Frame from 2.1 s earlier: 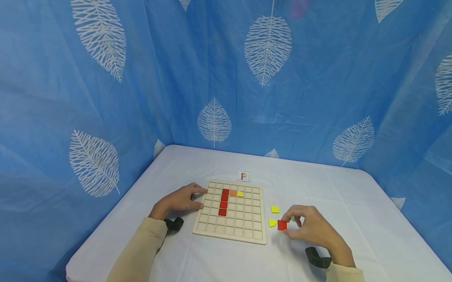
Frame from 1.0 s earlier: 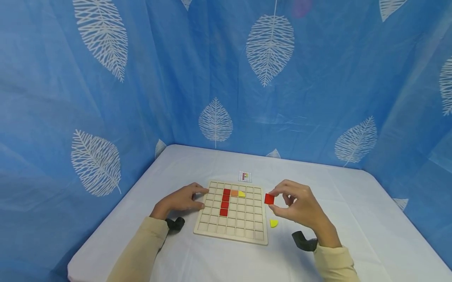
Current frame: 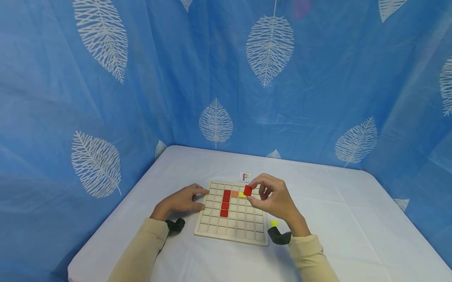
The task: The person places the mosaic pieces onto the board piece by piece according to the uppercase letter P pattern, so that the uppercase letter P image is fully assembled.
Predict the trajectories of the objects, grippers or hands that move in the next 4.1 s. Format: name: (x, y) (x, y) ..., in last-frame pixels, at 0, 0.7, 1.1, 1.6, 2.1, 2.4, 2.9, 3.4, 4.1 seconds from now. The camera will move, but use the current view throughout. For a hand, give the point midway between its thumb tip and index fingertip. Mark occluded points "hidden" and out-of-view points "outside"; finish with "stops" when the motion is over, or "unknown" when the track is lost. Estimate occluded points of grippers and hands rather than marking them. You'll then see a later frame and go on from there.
red square tile: (248, 190) (234, 197) (229, 202) (225, 209) (224, 215) (224, 218) (224, 220) stops
right hand: (250, 195) (236, 200) (231, 206) (227, 213) (225, 218) (225, 221) stops

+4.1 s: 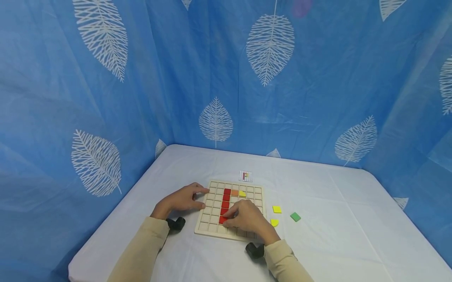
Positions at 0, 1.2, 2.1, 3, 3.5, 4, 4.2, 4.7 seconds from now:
right hand: (224, 223) (225, 224) (230, 214) (249, 200) (264, 198) (284, 194) (288, 194) (294, 195)

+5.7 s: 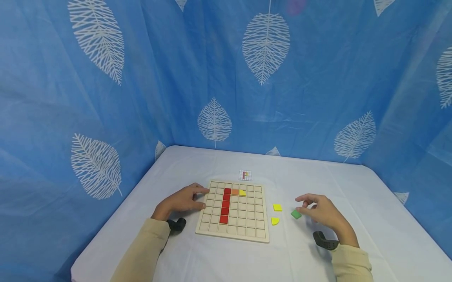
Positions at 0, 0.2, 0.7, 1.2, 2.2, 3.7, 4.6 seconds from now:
right hand: (298, 206) (298, 208) (296, 213) (297, 215) (297, 216) (298, 217) (293, 213)

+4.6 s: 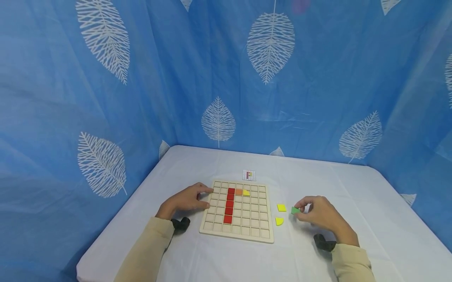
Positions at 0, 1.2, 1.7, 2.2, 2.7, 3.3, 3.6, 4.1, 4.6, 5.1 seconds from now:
green square tile: (295, 211) (275, 192) (260, 188) (253, 183) (243, 186) (239, 193) (238, 199) (238, 202) stops
right hand: (297, 214) (277, 196) (262, 191) (255, 187) (246, 190) (240, 195) (240, 200) (240, 205) stops

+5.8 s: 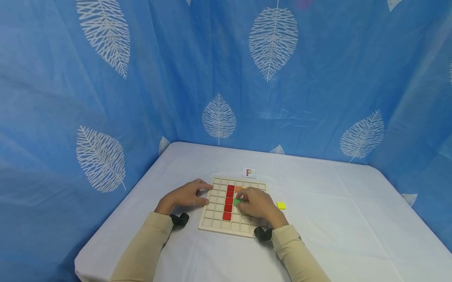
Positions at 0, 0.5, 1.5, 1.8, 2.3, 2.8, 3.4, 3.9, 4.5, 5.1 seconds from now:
right hand: (238, 204) (238, 204) (245, 192) (252, 188) (265, 189) (275, 196) (277, 211) (279, 218) (279, 221) (280, 222)

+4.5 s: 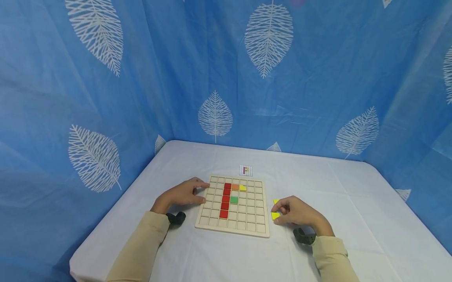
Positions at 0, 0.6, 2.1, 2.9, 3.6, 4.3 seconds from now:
yellow quarter-circle tile: (275, 215) (276, 215) (273, 207) (263, 192) (251, 184) (245, 189)
right hand: (276, 219) (276, 220) (272, 211) (263, 195) (251, 187) (244, 192)

